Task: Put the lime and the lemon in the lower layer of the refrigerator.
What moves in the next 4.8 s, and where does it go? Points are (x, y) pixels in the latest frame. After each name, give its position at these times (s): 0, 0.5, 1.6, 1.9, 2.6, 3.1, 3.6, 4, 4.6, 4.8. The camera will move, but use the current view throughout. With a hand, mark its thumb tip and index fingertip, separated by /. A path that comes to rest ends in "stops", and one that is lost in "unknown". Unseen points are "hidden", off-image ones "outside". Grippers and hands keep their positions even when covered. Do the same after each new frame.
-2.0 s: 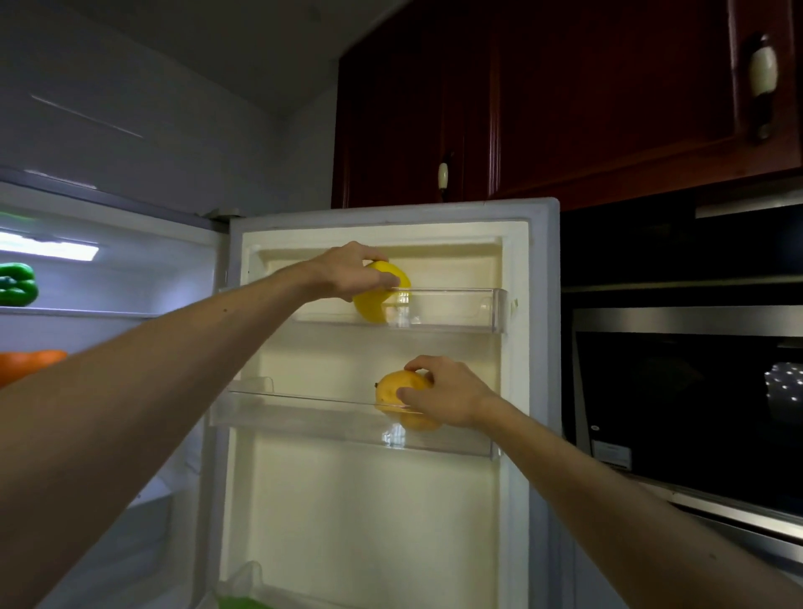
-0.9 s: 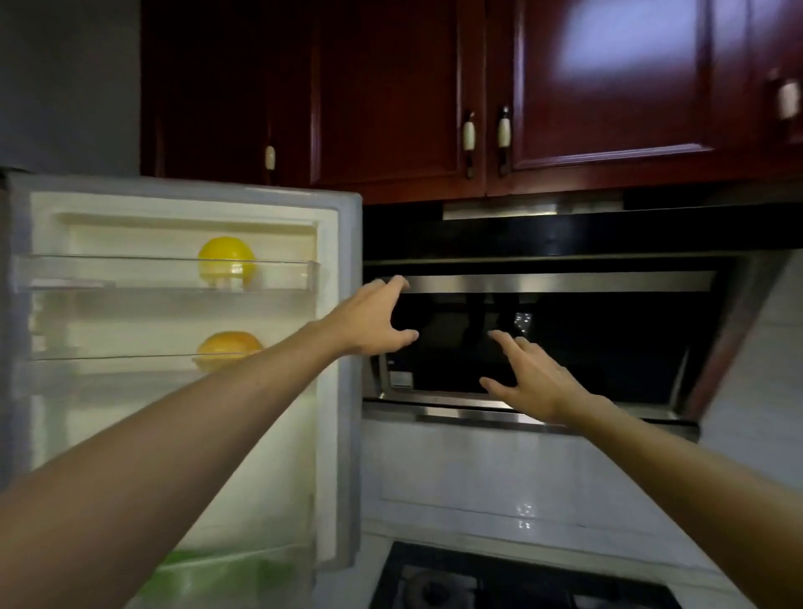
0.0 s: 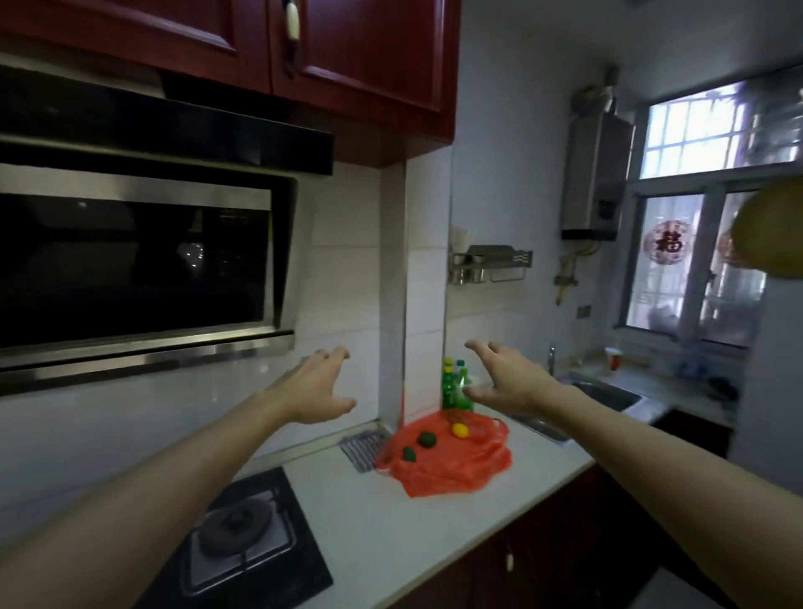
dark green lime: (408, 455) (408, 455) (408, 455) (408, 455) (408, 455) (408, 455) (413, 457) (414, 465) (427, 473) (431, 470)
small yellow lemon: (460, 429) (460, 429) (460, 429) (460, 429) (460, 429) (460, 429) (463, 431) (462, 441) (461, 452) (461, 457)
left hand: (359, 398)/(347, 348) (433, 424)/(425, 390) (428, 442)/(420, 432) (426, 441)/(421, 433) (431, 441)/(425, 433) (421, 443)/(417, 437) (418, 459)/(414, 443) (422, 467)/(415, 451) (434, 472)/(428, 459) (439, 469)/(433, 456)
right hand: (461, 386)/(466, 339) (516, 416)/(519, 380) (505, 418)/(505, 392) (513, 412)/(510, 389) (495, 427)/(488, 408) (476, 427)/(470, 416) (469, 428)/(459, 416) (468, 433)/(455, 422) (470, 443)/(457, 434) (470, 447)/(456, 439)

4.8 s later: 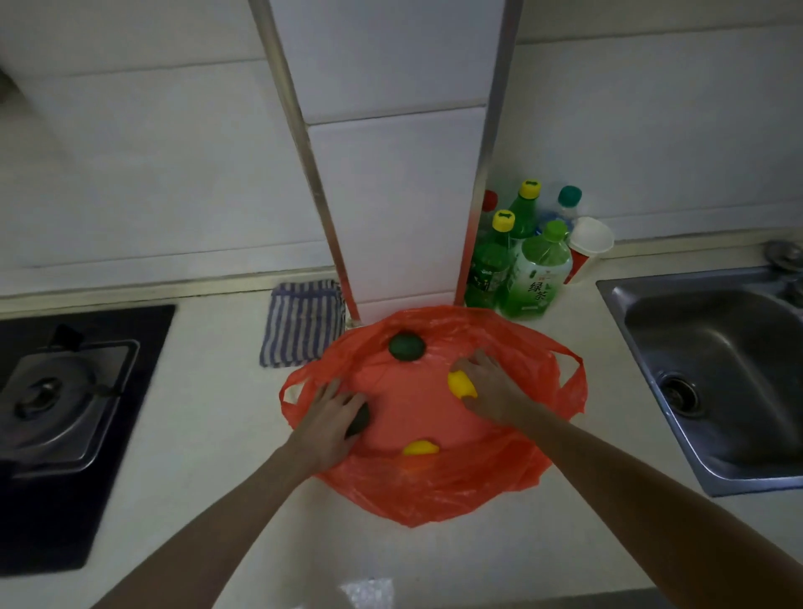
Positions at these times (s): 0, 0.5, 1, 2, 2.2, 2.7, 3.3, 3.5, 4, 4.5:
dark green lime: (356, 418) (306, 446) outside hidden hidden hidden hidden hidden hidden hidden
small yellow lemon: (462, 384) (391, 380) (140, 512) hidden hidden hidden hidden hidden hidden hidden
left hand: (358, 434)/(368, 398) (307, 467)/(312, 424) outside unknown
right hand: (468, 398)/(452, 366) (392, 410)/(378, 375) (132, 569)/(95, 534) unknown

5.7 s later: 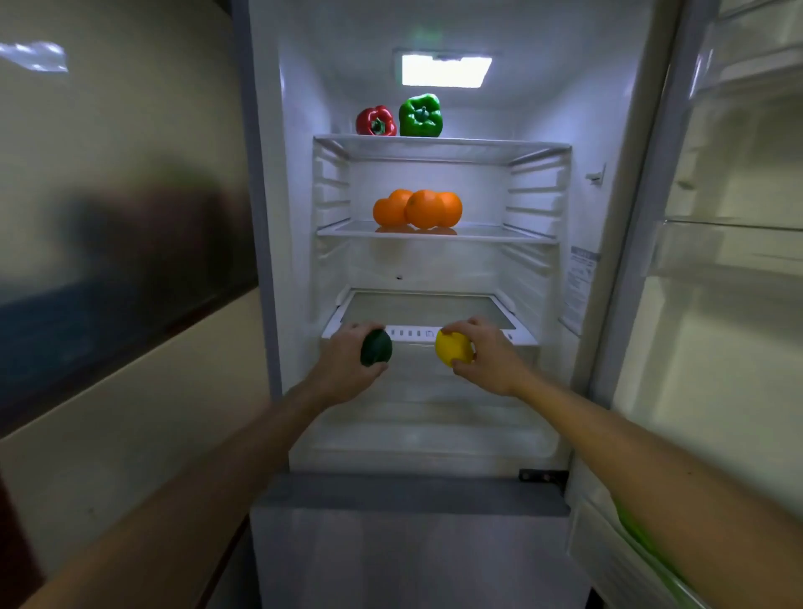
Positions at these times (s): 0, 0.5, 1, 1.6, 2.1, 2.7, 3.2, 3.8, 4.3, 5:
dark green lime: (375, 347) (393, 307) (397, 292) (398, 294) (393, 292) stops
small yellow lemon: (453, 347) (437, 310) (432, 295) (430, 293) (440, 292) stops
left hand: (388, 365)/(383, 326) (403, 317)/(396, 289) (402, 302)/(397, 280) (402, 305)/(398, 281) (390, 303)/(389, 287) (394, 326)/(384, 296) (364, 389)/(350, 347) (348, 504)/(339, 434) outside/(390, 519) outside
right hand: (452, 364)/(442, 330) (435, 320)/(430, 294) (428, 304)/(429, 282) (425, 301)/(427, 279) (435, 299)/(441, 278) (446, 316)/(453, 285) (437, 382)/(440, 338) (443, 486)/(457, 424) outside/(542, 545) unknown

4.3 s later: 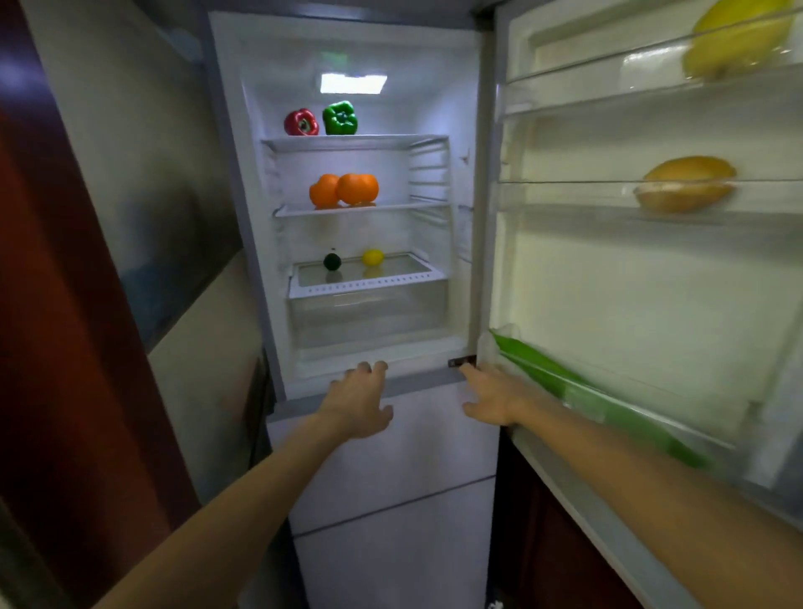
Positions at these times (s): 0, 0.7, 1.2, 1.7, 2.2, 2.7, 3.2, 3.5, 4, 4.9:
left hand: (394, 404)/(383, 367) (649, 448)/(639, 390) outside unknown
right hand: (459, 402)/(463, 363) (779, 510)/(766, 449) outside unknown

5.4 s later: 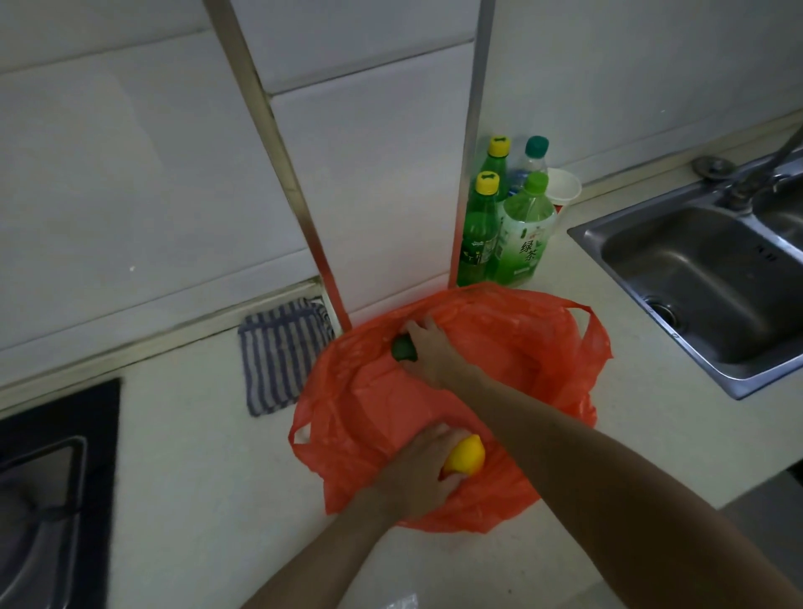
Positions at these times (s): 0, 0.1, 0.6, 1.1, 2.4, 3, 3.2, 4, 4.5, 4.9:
dark green lime: (405, 348) (405, 349) (422, 334) (311, 352) hidden hidden hidden hidden hidden hidden
small yellow lemon: (464, 455) (461, 451) (430, 435) (165, 533) hidden hidden hidden hidden hidden hidden
left hand: (464, 470)/(465, 425) (460, 465)/(460, 418) (437, 448)/(429, 395) (194, 544)/(180, 477) unknown
right hand: (403, 364)/(405, 331) (404, 365)/(406, 333) (416, 355)/(421, 324) (301, 390)/(303, 337) unknown

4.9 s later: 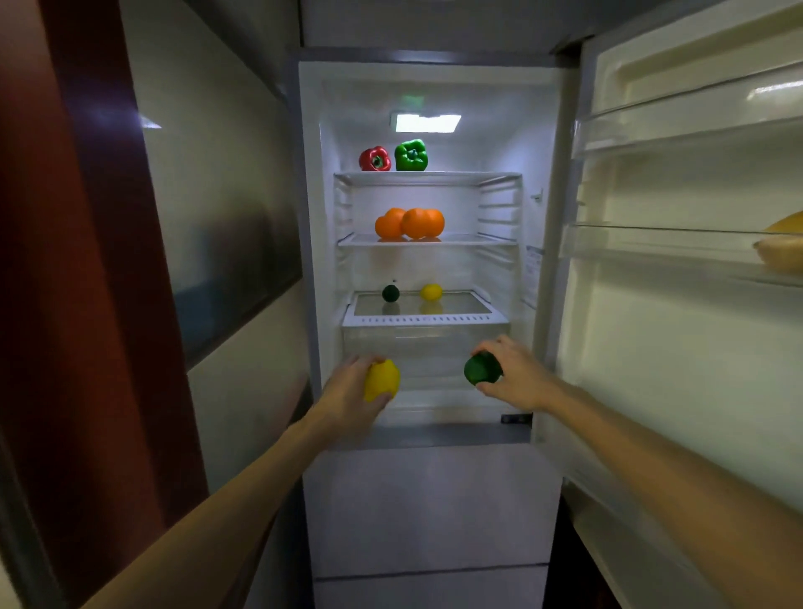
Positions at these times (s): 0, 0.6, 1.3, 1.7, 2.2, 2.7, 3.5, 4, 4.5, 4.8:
dark green lime: (483, 369) (461, 322) (447, 303) (428, 293) stops
small yellow lemon: (381, 379) (399, 318) (396, 303) (395, 292) stops
left hand: (391, 391)/(383, 356) (406, 327)/(399, 304) (400, 312)/(396, 291) (401, 300)/(396, 287) (401, 296)/(399, 283) (399, 298)/(394, 282) (388, 319)/(378, 298) (379, 351)/(371, 325) (356, 414)/(346, 373) (378, 442)/(372, 394)
right hand: (476, 386)/(473, 355) (458, 333)/(454, 311) (445, 313)/(442, 293) (426, 301)/(423, 285) (417, 301)/(416, 283) (419, 299)/(417, 280) (423, 319)/(426, 288) (423, 348)/(430, 311) (417, 417)/(429, 368) (463, 469)/(476, 409)

